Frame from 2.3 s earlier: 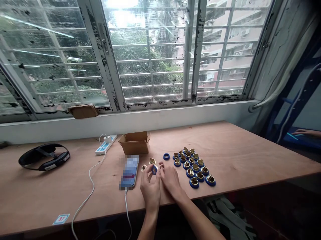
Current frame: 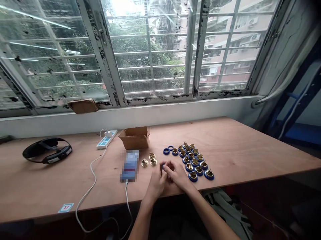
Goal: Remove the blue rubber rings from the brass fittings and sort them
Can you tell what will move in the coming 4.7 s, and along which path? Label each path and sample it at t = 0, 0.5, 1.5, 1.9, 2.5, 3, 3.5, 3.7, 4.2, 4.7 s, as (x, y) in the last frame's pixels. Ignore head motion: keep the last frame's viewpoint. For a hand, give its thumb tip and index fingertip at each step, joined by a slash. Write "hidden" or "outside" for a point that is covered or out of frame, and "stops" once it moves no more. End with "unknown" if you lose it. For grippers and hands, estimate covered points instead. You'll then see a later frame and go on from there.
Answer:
left hand: (166, 169)/(168, 163) (163, 168)/(168, 161) (163, 165)/(168, 165) (163, 167)/(167, 165) (162, 166)/(166, 164) (165, 170)/(167, 162) (163, 166)/(167, 162) (162, 166)/(167, 162) (163, 169)/(166, 163) (162, 169)/(162, 161)
right hand: (163, 166)/(165, 169) (164, 165)/(166, 170) (164, 169)/(169, 171) (164, 171)/(168, 172) (162, 169)/(164, 170) (161, 168)/(161, 171) (162, 171)/(162, 173) stops

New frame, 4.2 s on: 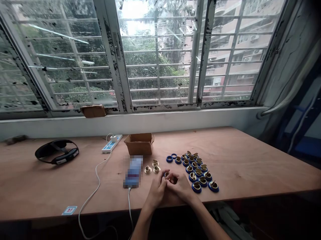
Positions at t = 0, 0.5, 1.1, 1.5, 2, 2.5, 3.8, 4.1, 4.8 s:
blue rubber ring: (166, 175) (164, 172) (166, 174) (167, 171) (166, 176) (165, 181) (166, 179) (160, 177) (152, 176)
left hand: (167, 177)/(170, 170) (166, 176)/(166, 168) (168, 179)/(171, 169) (166, 172)/(170, 169) (166, 171)/(170, 181) (163, 172)/(168, 174) (166, 172)/(169, 174) (167, 174)/(167, 176) (154, 174)/(154, 178)
right hand: (166, 182)/(167, 183) (166, 179)/(165, 178) (166, 177)/(166, 181) (167, 179)/(166, 181) (166, 184)/(168, 186) (167, 183)/(169, 186) (167, 178)/(168, 180) (172, 170)/(173, 171) (170, 171)/(170, 169)

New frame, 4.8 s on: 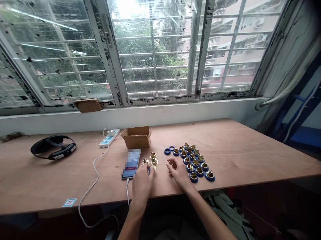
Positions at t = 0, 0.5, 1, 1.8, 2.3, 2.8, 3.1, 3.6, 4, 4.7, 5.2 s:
blue rubber ring: (149, 169) (156, 155) (173, 146) stops
blue rubber ring: (176, 153) (176, 153) (176, 153) (176, 151) (164, 163) (164, 164) (164, 165) (164, 166) stops
brass fitting: (176, 151) (176, 151) (176, 151) (176, 150) (165, 163) (164, 165) (164, 166) (163, 168) hidden hidden hidden
left hand: (151, 167)/(151, 170) (161, 154)/(161, 154) (171, 143)/(174, 142) (176, 153)/(180, 149) (164, 162)/(167, 162) unknown
right hand: (167, 164)/(167, 161) (167, 165)/(165, 164) (168, 166)/(164, 166) (172, 164)/(168, 164) (166, 165)/(164, 168) (165, 169)/(162, 171) (165, 171)/(165, 173) (166, 172)/(165, 173) (165, 173)/(166, 174) stops

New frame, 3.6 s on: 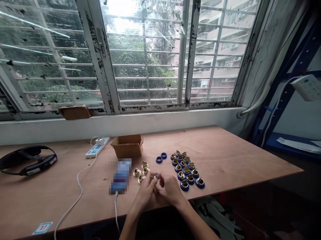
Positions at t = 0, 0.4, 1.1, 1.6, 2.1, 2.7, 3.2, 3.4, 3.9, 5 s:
left hand: (157, 177)/(159, 177) (157, 178)/(160, 178) (158, 182)/(160, 175) (157, 180)/(162, 179) (157, 179)/(162, 181) (156, 177)/(159, 186) (155, 176)/(156, 185) (155, 176)/(156, 184) (153, 175)/(155, 173) (156, 181)/(159, 175)
right hand: (158, 182)/(157, 184) (157, 184)/(158, 185) (157, 186)/(157, 186) (157, 186)/(158, 187) (157, 186)/(157, 188) (156, 188)/(156, 190) (156, 188)/(157, 190) (156, 188)/(156, 190) (155, 186)/(154, 188) (153, 181)/(157, 188)

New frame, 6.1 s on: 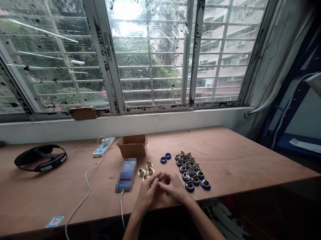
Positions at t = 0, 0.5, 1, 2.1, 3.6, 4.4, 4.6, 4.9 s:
blue rubber ring: hidden hidden (158, 176) (158, 179) (141, 174) (163, 154) stops
left hand: (159, 179)/(162, 173) (159, 183)/(162, 175) (160, 178)/(161, 172) (162, 182)/(160, 176) (145, 176)/(141, 171) (165, 152)/(163, 150) (162, 151)/(158, 150) (159, 168)/(155, 164)

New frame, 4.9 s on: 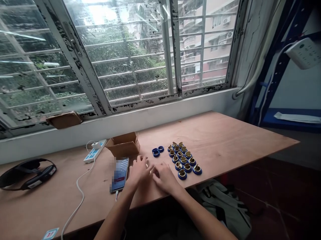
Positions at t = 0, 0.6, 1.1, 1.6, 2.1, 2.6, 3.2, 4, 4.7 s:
brass fitting with blue ring: (182, 174) (182, 174) (182, 174) (176, 177) (161, 169) (155, 173) (156, 173) hidden hidden
left hand: (152, 164)/(148, 160) (142, 169)/(143, 166) (143, 167)/(145, 165) (145, 167)/(146, 165) (153, 167)/(155, 164) (149, 168)/(155, 162) (156, 173)/(161, 167) (158, 178)/(162, 167) (157, 176)/(157, 165)
right hand: (155, 174)/(154, 176) (155, 174)/(154, 176) (158, 169)/(156, 170) (180, 177)/(175, 177) (157, 171)/(153, 162) (150, 175)/(150, 176) (158, 177)/(156, 181) (153, 173)/(155, 180) (153, 174)/(156, 179)

